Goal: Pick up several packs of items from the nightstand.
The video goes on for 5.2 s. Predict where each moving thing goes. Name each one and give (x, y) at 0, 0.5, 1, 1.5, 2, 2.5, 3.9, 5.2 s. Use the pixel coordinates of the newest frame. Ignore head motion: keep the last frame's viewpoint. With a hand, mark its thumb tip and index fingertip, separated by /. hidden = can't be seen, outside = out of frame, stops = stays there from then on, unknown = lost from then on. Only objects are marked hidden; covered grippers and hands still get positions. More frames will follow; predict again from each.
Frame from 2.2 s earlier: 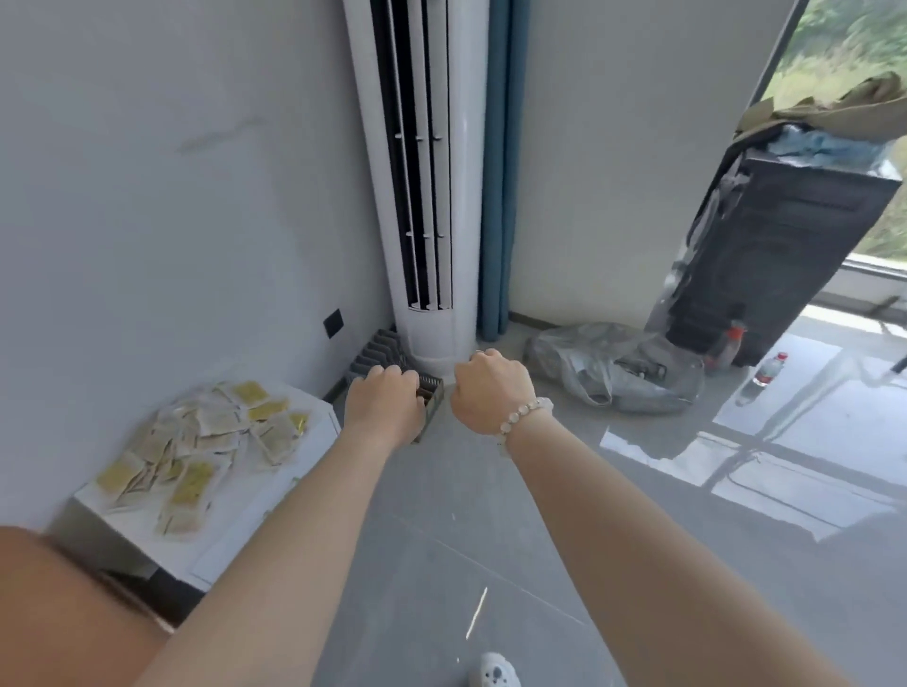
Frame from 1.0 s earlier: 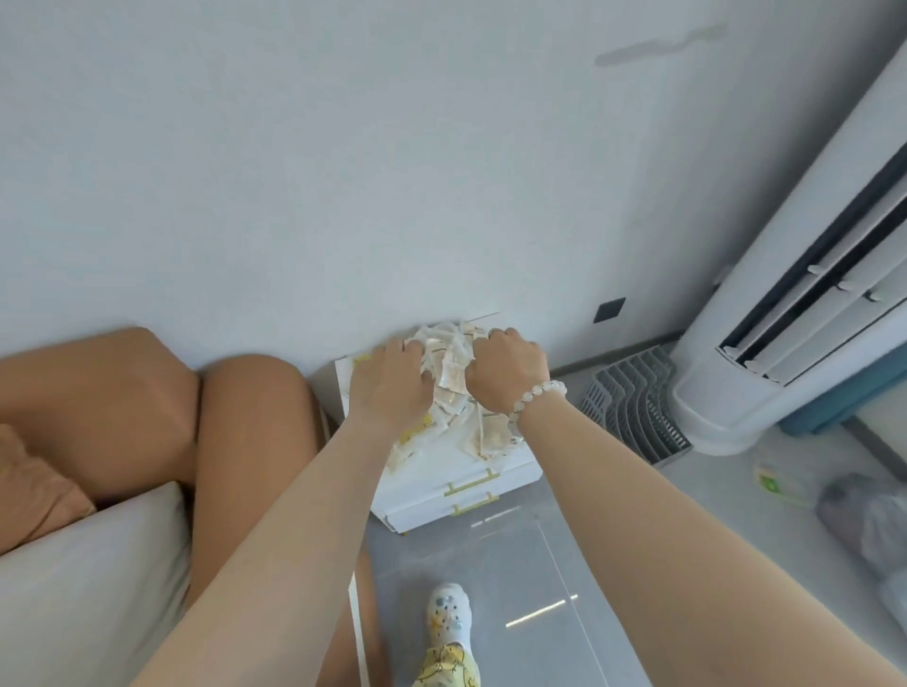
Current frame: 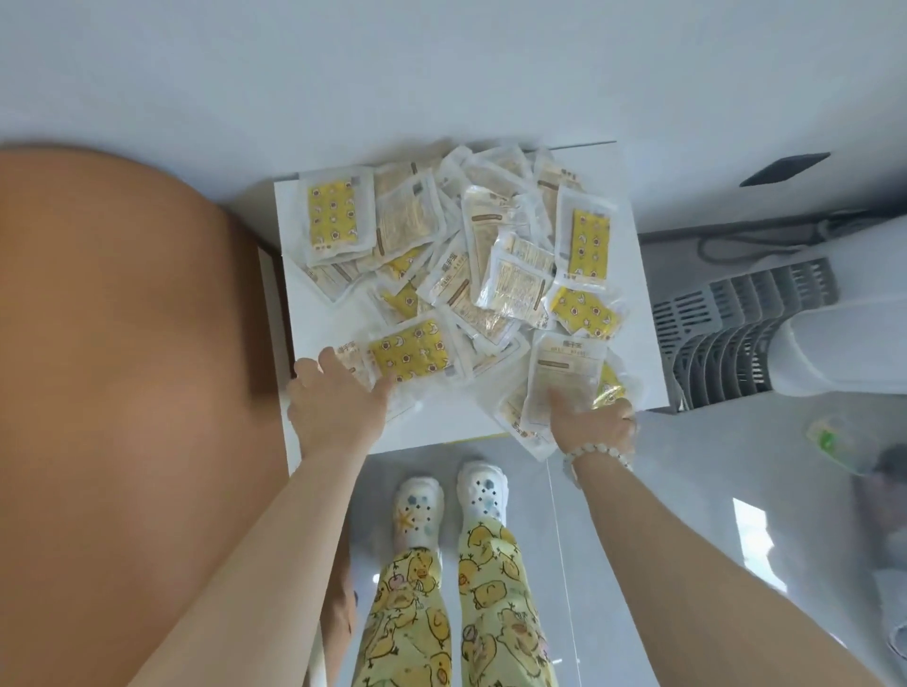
bunch of packs with yellow patterned top: (407, 354) (399, 349) (392, 367) (389, 411) (414, 385) (638, 403) outside hidden
bunch of white printed packs: (557, 382) (556, 382) (541, 383) (515, 406) (544, 394) (854, 526) hidden hidden
left hand: (388, 369)/(323, 349) (419, 344)/(319, 372) (409, 360)/(346, 387) (404, 403)/(365, 414) (447, 382)/(399, 379) (717, 427)/(640, 384) outside unknown
right hand: (557, 390)/(615, 407) (542, 356)/(576, 413) (526, 363)/(534, 396) (506, 390)/(520, 411) (549, 373)/(571, 402) (870, 508)/(791, 471) outside unknown

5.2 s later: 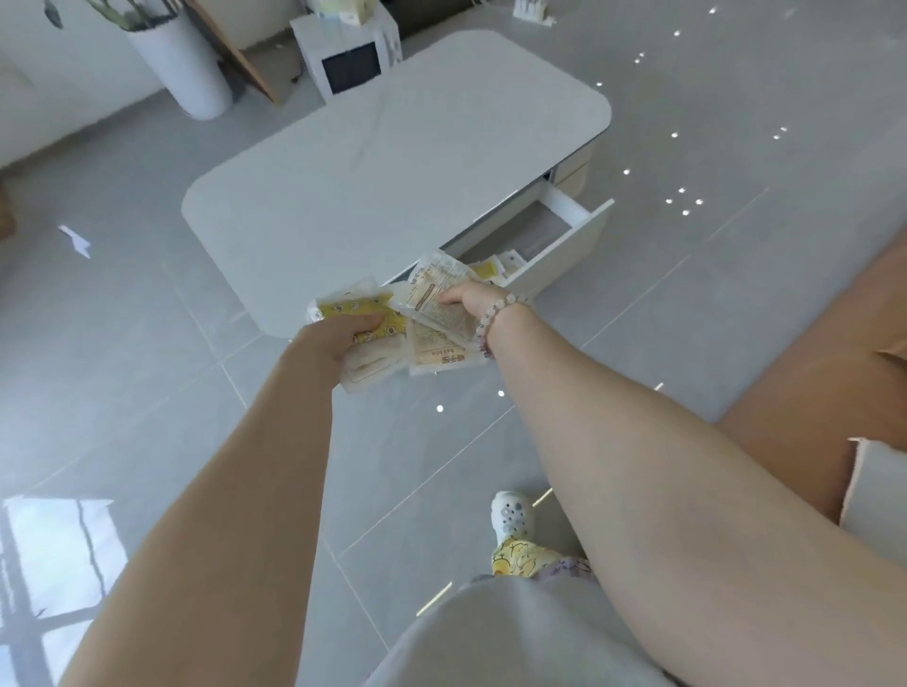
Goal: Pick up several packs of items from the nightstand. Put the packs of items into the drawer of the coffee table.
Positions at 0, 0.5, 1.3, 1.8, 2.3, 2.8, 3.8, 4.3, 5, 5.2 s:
bunch of packs with yellow patterned top: (366, 329) (470, 260) (488, 163) (469, 216) (458, 273) (457, 286) (453, 263) (453, 263) hidden hidden
bunch of white printed packs: (441, 314) (534, 243) (534, 130) (501, 194) (480, 255) (479, 262) (475, 212) (475, 212) hidden hidden
left hand: (385, 320)/(381, 324) (488, 259)/(487, 261) (510, 153)/(497, 169) (475, 218)/(474, 224) (460, 271)/(452, 276) (456, 284)/(435, 296) (412, 177)/(407, 176) (251, 99)/(239, 123) outside outside
right hand: (432, 298)/(439, 300) (528, 238)/(534, 255) (534, 134)/(548, 157) (499, 198)/(518, 213) (473, 255)/(491, 257) (475, 264)/(486, 256) (441, 154)/(435, 139) (294, 46)/(278, 54) (18, 411)/outside outside

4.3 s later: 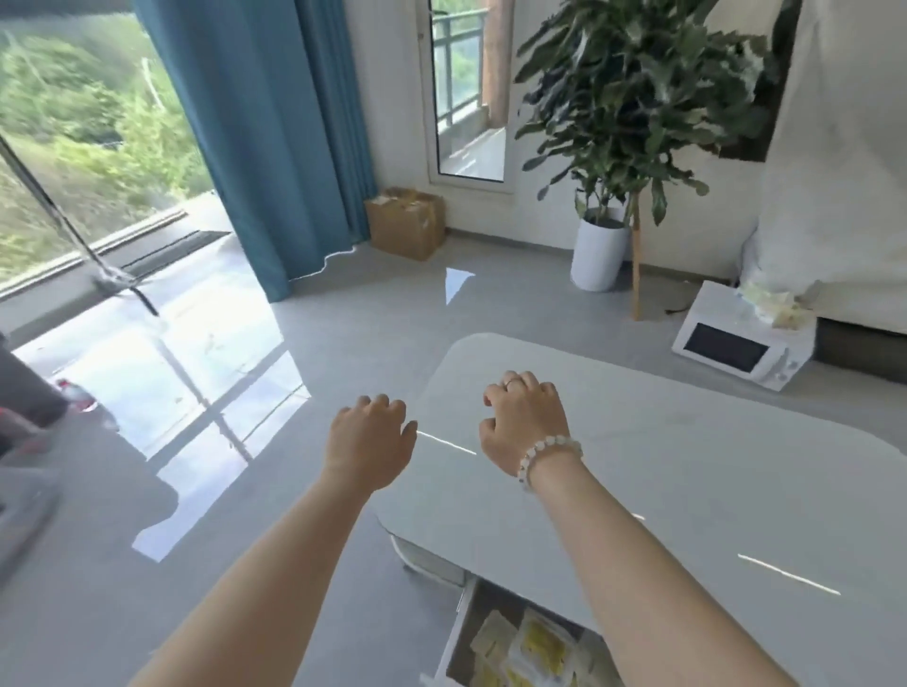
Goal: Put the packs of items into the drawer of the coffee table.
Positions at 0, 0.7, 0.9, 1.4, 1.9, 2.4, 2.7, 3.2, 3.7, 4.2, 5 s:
left hand: (414, 412)/(400, 410) outside outside outside unknown
right hand: (491, 410)/(486, 396) outside outside outside unknown

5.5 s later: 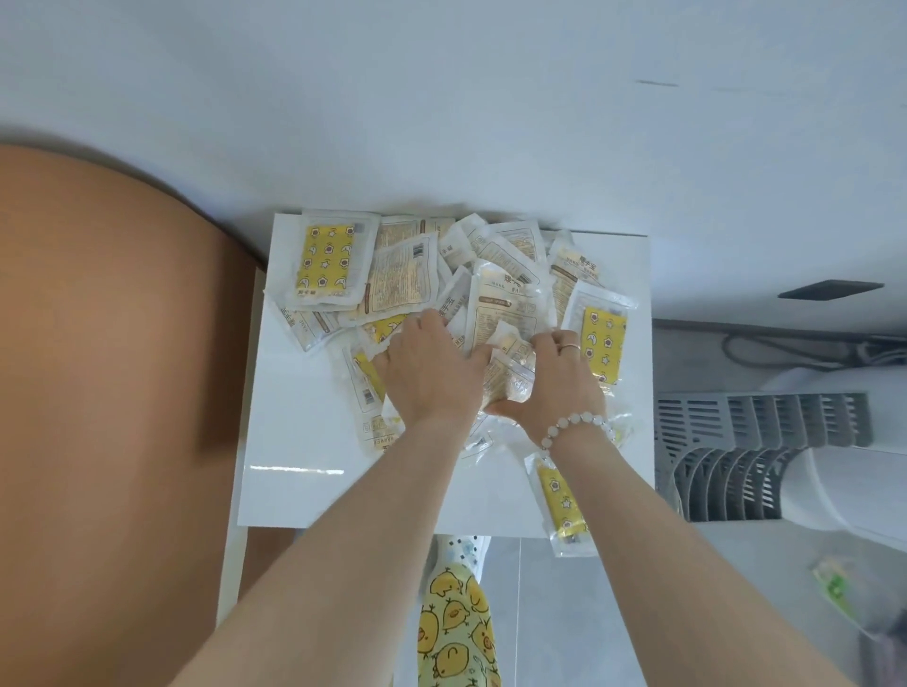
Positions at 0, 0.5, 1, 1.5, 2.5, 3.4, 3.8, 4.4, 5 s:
bunch of clear beige-label packs: (503, 305) (501, 321) (451, 320) (584, 271) hidden hidden hidden hidden hidden
small bunch of white printed packs: (510, 371) (493, 396) (494, 372) (730, 402) hidden hidden hidden hidden hidden
left hand: (492, 330)/(439, 318) (497, 333)/(470, 348) (451, 331)/(438, 317) (566, 262)/(578, 242) unknown
right hand: (485, 398)/(530, 339) (485, 412)/(515, 347) (481, 388)/(510, 346) (698, 374)/(697, 374) unknown

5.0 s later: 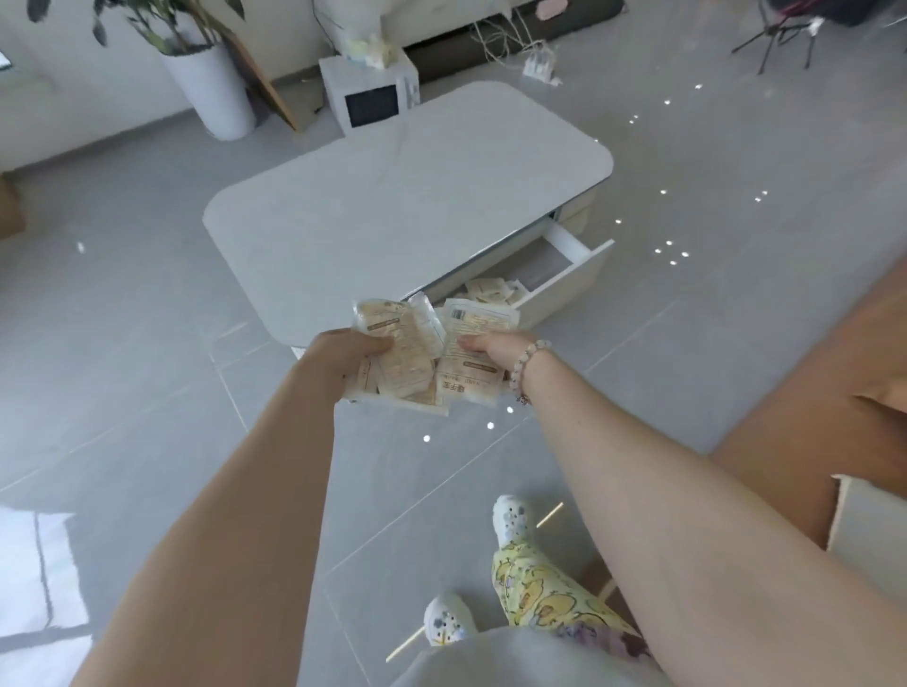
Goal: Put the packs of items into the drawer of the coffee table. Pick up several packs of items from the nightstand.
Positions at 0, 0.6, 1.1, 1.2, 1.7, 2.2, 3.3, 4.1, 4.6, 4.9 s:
bunch of clear beige-label packs: (400, 353) (514, 249) (538, 213) (540, 204) (522, 179) (519, 223) (493, 290) (497, 278) stops
small bunch of white printed packs: (475, 351) (576, 259) (591, 222) (591, 213) (564, 180) (554, 220) (519, 293) (516, 278) stops
left hand: (399, 345)/(389, 340) (511, 242)/(506, 239) (535, 207)/(530, 207) (540, 196)/(533, 198) (522, 174)/(515, 179) (519, 221)/(510, 226) (488, 293)/(485, 291) (484, 280)/(465, 281) (401, 139)/(395, 145) (341, 85)/(334, 97)
right hand: (457, 339)/(469, 344) (563, 241)/(570, 262) (581, 202)/(589, 225) (581, 194)/(589, 218) (555, 159)/(564, 185) (544, 206)/(551, 219) (509, 287)/(519, 288) (504, 249)/(505, 250) (452, 83)/(445, 87) (400, 31)/(389, 37)

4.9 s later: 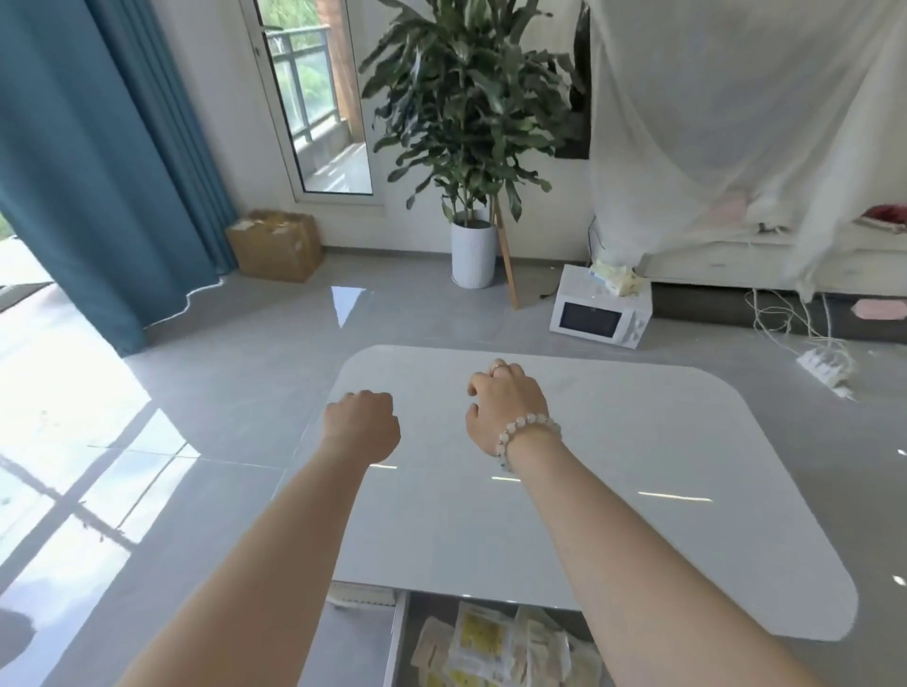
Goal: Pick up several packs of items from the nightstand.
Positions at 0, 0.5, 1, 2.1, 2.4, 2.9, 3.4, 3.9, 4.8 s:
left hand: (384, 407)/(382, 405) (313, 452)/(309, 461) (174, 551)/(165, 579) unknown
right hand: (476, 394)/(470, 386) (416, 443)/(408, 438) (280, 494)/(281, 480) unknown

